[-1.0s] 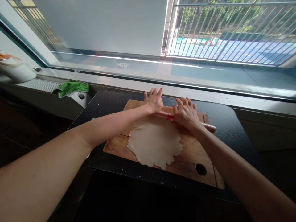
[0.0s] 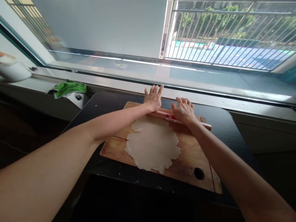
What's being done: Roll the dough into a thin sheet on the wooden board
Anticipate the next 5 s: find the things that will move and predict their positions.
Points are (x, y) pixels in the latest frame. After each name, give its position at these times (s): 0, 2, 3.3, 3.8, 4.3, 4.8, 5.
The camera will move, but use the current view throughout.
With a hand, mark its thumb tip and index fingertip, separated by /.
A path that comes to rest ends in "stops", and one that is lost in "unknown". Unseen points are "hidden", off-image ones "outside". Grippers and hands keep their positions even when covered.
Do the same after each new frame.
wooden rolling pin with red label: (178, 119) (196, 135) (171, 132) (172, 128) (171, 128) (171, 131) (171, 133)
flat sheet of pale dough: (153, 142) (150, 135) (151, 145) stops
left hand: (157, 99)/(162, 86) (137, 132)/(135, 129) (157, 114)/(157, 105) (157, 113)/(156, 104) (157, 117)/(156, 108) (157, 117)/(154, 110) (156, 121)/(155, 112)
right hand: (173, 104)/(175, 100) (205, 122)/(200, 128) (169, 117)/(170, 112) (168, 115)/(172, 107) (173, 113)/(176, 105) (171, 117)/(174, 110) (170, 123)/(174, 114)

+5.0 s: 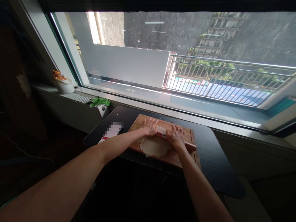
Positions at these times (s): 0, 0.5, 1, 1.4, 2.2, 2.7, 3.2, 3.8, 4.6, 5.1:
wooden rolling pin with red label: (168, 138) (169, 141) (169, 138) (168, 139) (168, 138) (168, 140) (168, 137) (169, 132) stops
left hand: (158, 129)/(158, 123) (160, 127)/(161, 120) (160, 124)/(161, 118) (158, 124)/(161, 117) (159, 126)/(160, 115) (159, 125)/(159, 116) (157, 124)/(161, 117) (160, 120)/(162, 113) stops
right hand: (168, 130)/(171, 126) (168, 130)/(167, 125) (167, 128)/(167, 123) (168, 129)/(167, 124) (168, 127)/(167, 123) (167, 129)/(167, 126) (167, 128)/(167, 124) (169, 123)/(170, 121) stops

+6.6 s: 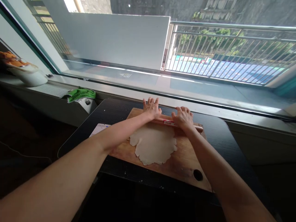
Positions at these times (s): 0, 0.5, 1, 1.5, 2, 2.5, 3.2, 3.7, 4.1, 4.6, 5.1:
wooden rolling pin with red label: (172, 123) (172, 123) (172, 127) (171, 121) (196, 131) (196, 133) (177, 137) (169, 136) (170, 134) (171, 132) (172, 127)
flat sheet of pale dough: (154, 141) (154, 141) (154, 141) (154, 141) (154, 142) (151, 138) (148, 142) stops
left hand: (160, 110)/(159, 100) (160, 111)/(159, 100) (158, 112)/(161, 104) (152, 96)/(153, 93) (149, 121)/(145, 119) (144, 123)/(141, 124) (130, 119)/(130, 120) (158, 122)/(156, 120) (159, 116)/(159, 109) (159, 114)/(159, 107) (159, 109)/(159, 105)
right hand: (173, 113)/(175, 110) (172, 114)/(175, 110) (171, 117)/(172, 113) (181, 110)/(180, 110) (191, 134)/(194, 130) (193, 136)/(196, 133) (179, 141)/(179, 137) (167, 131)/(170, 124) (168, 123)/(168, 121) (168, 120)/(169, 115) (170, 115)/(171, 113)

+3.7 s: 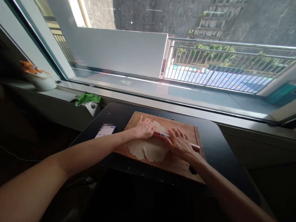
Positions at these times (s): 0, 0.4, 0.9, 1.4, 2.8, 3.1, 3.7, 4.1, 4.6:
wooden rolling pin with red label: (167, 137) (168, 135) (169, 133) (170, 129) (171, 126) (169, 128) (170, 126) stops
left hand: (157, 124)/(156, 122) (159, 119)/(158, 113) (158, 117)/(158, 112) (158, 113)/(158, 109) (157, 111)/(159, 104) (157, 112)/(159, 105) (155, 112)/(157, 105) (155, 113)/(157, 106) (157, 114)/(160, 105)
right hand: (165, 132)/(168, 126) (166, 125)/(166, 123) (166, 122)/(167, 119) (168, 118)/(169, 117) (167, 116)/(167, 115) stops

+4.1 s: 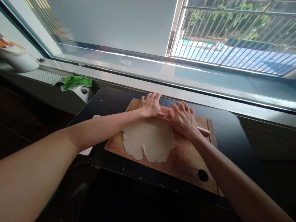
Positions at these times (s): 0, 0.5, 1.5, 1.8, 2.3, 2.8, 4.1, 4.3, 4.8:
wooden rolling pin with red label: (175, 120) (176, 117) (166, 138) (165, 131) (165, 131) (166, 128) (167, 127) (166, 127) (164, 125)
left hand: (158, 102)/(161, 92) (160, 103)/(164, 91) (154, 118)/(157, 108) (155, 109)/(156, 101) (153, 108)/(156, 99) (155, 105)/(157, 97) (156, 103)/(158, 99) (152, 108)/(153, 106) (146, 139)/(145, 135)
right hand: (170, 109)/(171, 104) (170, 107)/(172, 102) (172, 127)/(172, 120) (175, 118)/(176, 110) (174, 118)/(176, 112) (178, 114)/(179, 110) (177, 116)/(177, 114) (178, 114)/(178, 113) (178, 117)/(178, 116)

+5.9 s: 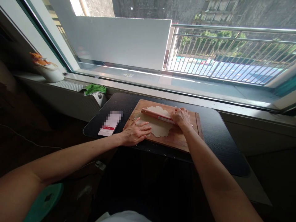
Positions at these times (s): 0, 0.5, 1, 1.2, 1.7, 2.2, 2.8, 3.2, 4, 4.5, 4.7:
wooden rolling pin with red label: (164, 118) (165, 119) (164, 118) (166, 118) (168, 116) (168, 117) (168, 117) (168, 118) (169, 119) (169, 117) (169, 112)
left hand: (146, 136)/(153, 134) (145, 141)/(154, 138) (150, 133)/(157, 131) (159, 108)/(159, 105) (162, 104)/(159, 101) (162, 104)/(159, 101) (162, 106)/(159, 102) (162, 105)/(157, 101) (161, 105)/(157, 100) (162, 104)/(157, 99) (160, 101)/(157, 97)

